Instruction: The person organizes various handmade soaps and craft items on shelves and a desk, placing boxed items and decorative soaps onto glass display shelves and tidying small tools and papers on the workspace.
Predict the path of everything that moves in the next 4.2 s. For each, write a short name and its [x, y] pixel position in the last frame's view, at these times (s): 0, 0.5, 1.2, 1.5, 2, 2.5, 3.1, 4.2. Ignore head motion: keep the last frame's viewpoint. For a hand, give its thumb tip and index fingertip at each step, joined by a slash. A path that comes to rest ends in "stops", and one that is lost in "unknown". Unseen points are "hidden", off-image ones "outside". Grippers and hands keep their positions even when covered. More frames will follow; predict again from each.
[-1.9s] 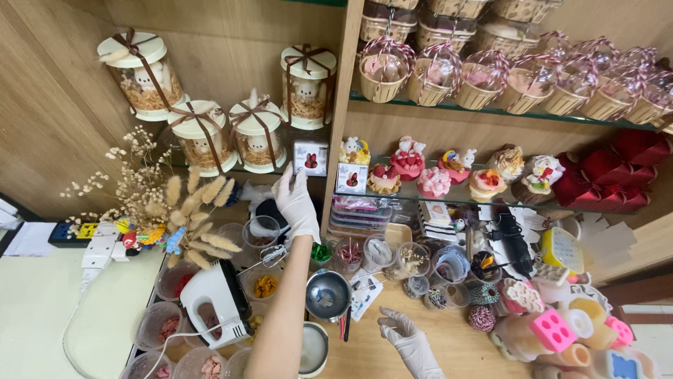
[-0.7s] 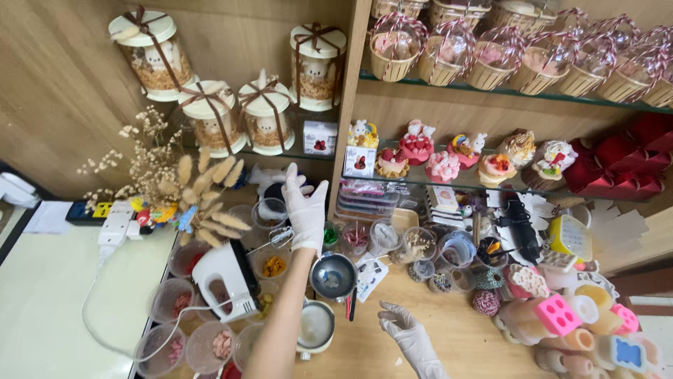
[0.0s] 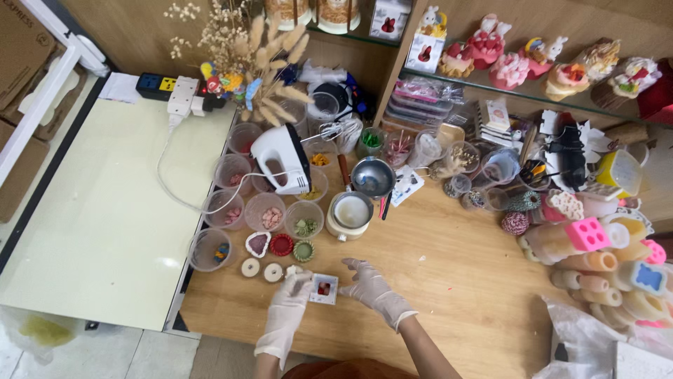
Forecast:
small white window box with red soaps: [324, 288] [328, 286] [366, 272] [391, 251] [423, 62] outside outside [412, 169]
left hand: [308, 284]/[309, 274] [319, 309]/[306, 290] [358, 275]/[359, 263] [384, 265]/[391, 245] [407, 94]/[403, 76] [416, 10]/outside outside [398, 180]/[407, 133]
right hand: [342, 292]/[346, 261] [330, 285]/[341, 272] [368, 296]/[388, 255] [395, 278]/[429, 228] [439, 253]/[435, 233] [432, 224]/[420, 234] [426, 167]/[443, 124] [422, 191]/[432, 169]

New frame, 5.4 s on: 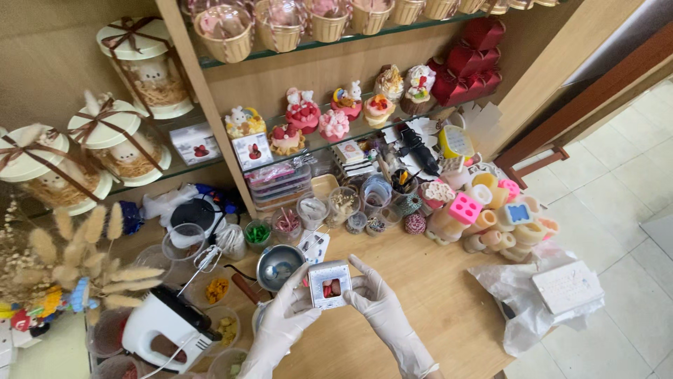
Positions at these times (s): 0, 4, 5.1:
small white window box with red soaps: [330, 285] [459, 99] [259, 231]
right hand: [346, 294]/[355, 259] [459, 109]/[467, 103] [294, 195]/[289, 161]

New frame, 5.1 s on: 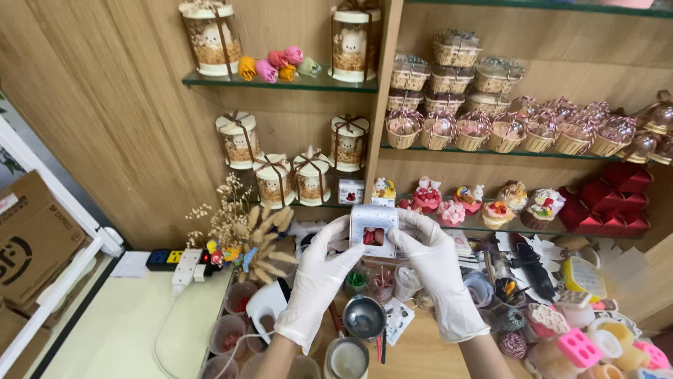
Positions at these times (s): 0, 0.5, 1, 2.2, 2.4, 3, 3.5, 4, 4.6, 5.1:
small white window box with red soaps: [373, 233] [329, 233] [262, 11] [302, 54] [304, 56] [308, 51] [308, 51] [308, 51] [308, 51] hidden
left hand: [363, 248]/[352, 218] [310, 247]/[303, 214] [255, 30]/outside [289, 59]/[286, 34] [290, 60]/[288, 36] [289, 43]/[282, 23] [278, 70]/[279, 53] [345, 238]/[349, 226] [379, 296]/[381, 283] outside/[409, 375]
right hand: [395, 234]/[399, 213] [351, 231]/[354, 205] [421, 247]/[426, 221] [437, 276]/[427, 261] [437, 274]/[426, 259] [437, 282]/[436, 260] [417, 267]/[416, 246] [418, 294]/[416, 272] [455, 347]/[448, 323] outside

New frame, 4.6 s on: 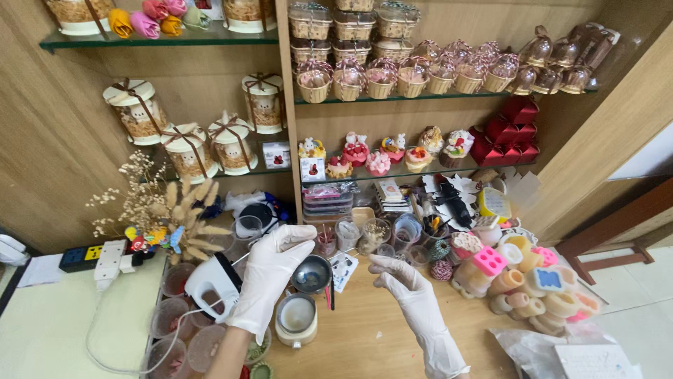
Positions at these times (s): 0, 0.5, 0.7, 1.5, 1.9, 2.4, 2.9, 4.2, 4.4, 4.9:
black tweezers: [332, 295] [332, 295] [332, 295] [332, 295] [332, 295] [332, 295] [338, 280] [380, 316] [396, 312] [387, 314]
pink craft tool: [327, 297] [327, 297] [327, 297] [327, 297] [327, 297] [327, 297] [327, 297] [378, 325] [394, 323] [386, 323]
thin wooden stick: hidden hidden hidden hidden hidden hidden hidden [351, 300] [351, 305] [382, 316]
left hand: [311, 246]/[312, 233] [347, 322]/[346, 309] outside/[327, 373] outside outside [348, 331]/[344, 314] [345, 306]/[339, 289] [363, 321]/[360, 321] [352, 315]/[345, 315] [382, 327]/[378, 329]
right hand: [383, 277]/[377, 259] [497, 315]/[484, 299] [527, 329]/[514, 314] [446, 361]/[439, 351] [396, 354]/[392, 345] [354, 303]/[354, 296] [344, 286]/[343, 282] [379, 314]/[378, 316] [395, 310]/[394, 311] [384, 314]/[383, 317]

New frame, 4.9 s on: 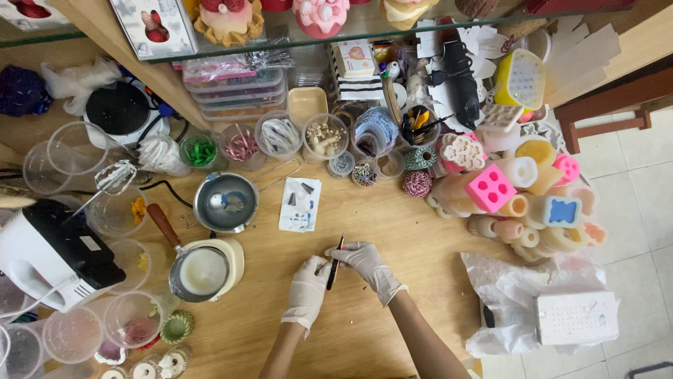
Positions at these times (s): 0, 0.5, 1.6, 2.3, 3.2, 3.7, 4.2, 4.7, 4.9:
stained white paper tissue: [300, 204] [300, 200] [298, 215] [301, 230] [307, 231] [308, 241] [302, 226] stops
black tweezers: [334, 263] [342, 217] [326, 201] stops
pink craft tool: [332, 272] [339, 225] [335, 208] stops
thin wooden stick: [329, 259] [346, 204] [331, 201] stops
metal piping nozzle: [307, 188] [307, 188] [299, 197] [373, 166] hidden hidden hidden hidden hidden
metal piping nozzle: [292, 198] [292, 198] [292, 198] [292, 198] [292, 198] [310, 234] [313, 233] [318, 233] [320, 236]
left hand: [329, 265]/[325, 267] [297, 215]/[291, 214] [295, 227]/[295, 228] [291, 241]/[291, 242] [300, 234]/[298, 234] [303, 244]/[301, 235] [299, 230]/[303, 229] [303, 230]/[306, 227] [308, 230]/[305, 222]
right hand: [333, 252]/[331, 252] [338, 207]/[340, 206] [296, 216]/[293, 205] [377, 184]/[379, 176] [310, 233]/[312, 211] [308, 241]/[307, 229] [308, 239]/[312, 227] [315, 235]/[317, 226] [314, 238]/[318, 225]

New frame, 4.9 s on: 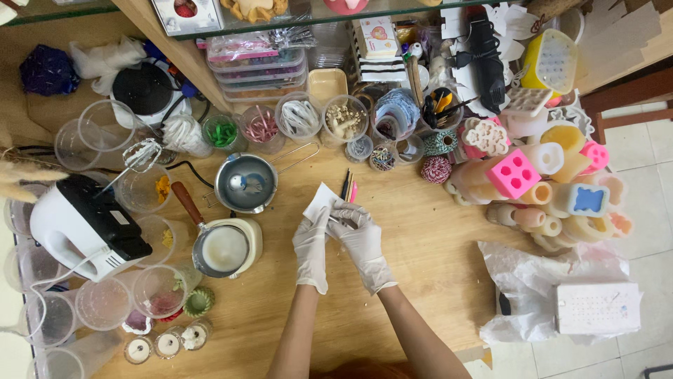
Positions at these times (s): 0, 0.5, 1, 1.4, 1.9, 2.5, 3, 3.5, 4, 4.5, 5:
stained white paper tissue: [323, 207] [330, 216] [324, 210] [319, 213] [325, 213] [325, 218] [326, 220] [324, 228] [327, 241] [302, 247] [301, 245]
metal piping nozzle: [339, 220] [325, 226] [328, 222] [335, 228] [336, 233] [340, 225] [341, 223] [338, 227] [348, 229] [336, 238] [329, 242]
left hand: [325, 215]/[322, 207] [318, 220]/[315, 213] [317, 217]/[315, 214] [323, 217]/[323, 216] [324, 220]/[324, 218] [327, 225]/[326, 219] [337, 241]/[313, 207] [343, 239]/[334, 220] [331, 238]/[331, 229] [319, 247]/[313, 229] [322, 246]/[328, 231]
right hand: [330, 223]/[335, 210] [405, 161]/[408, 154] [333, 233]/[340, 213] [337, 235]/[335, 222] [336, 240]/[346, 220] [344, 231]/[344, 223] [346, 229]/[343, 222] [346, 229]/[341, 226] [357, 222]/[351, 225] [347, 235]/[340, 236] [331, 251]/[324, 252]

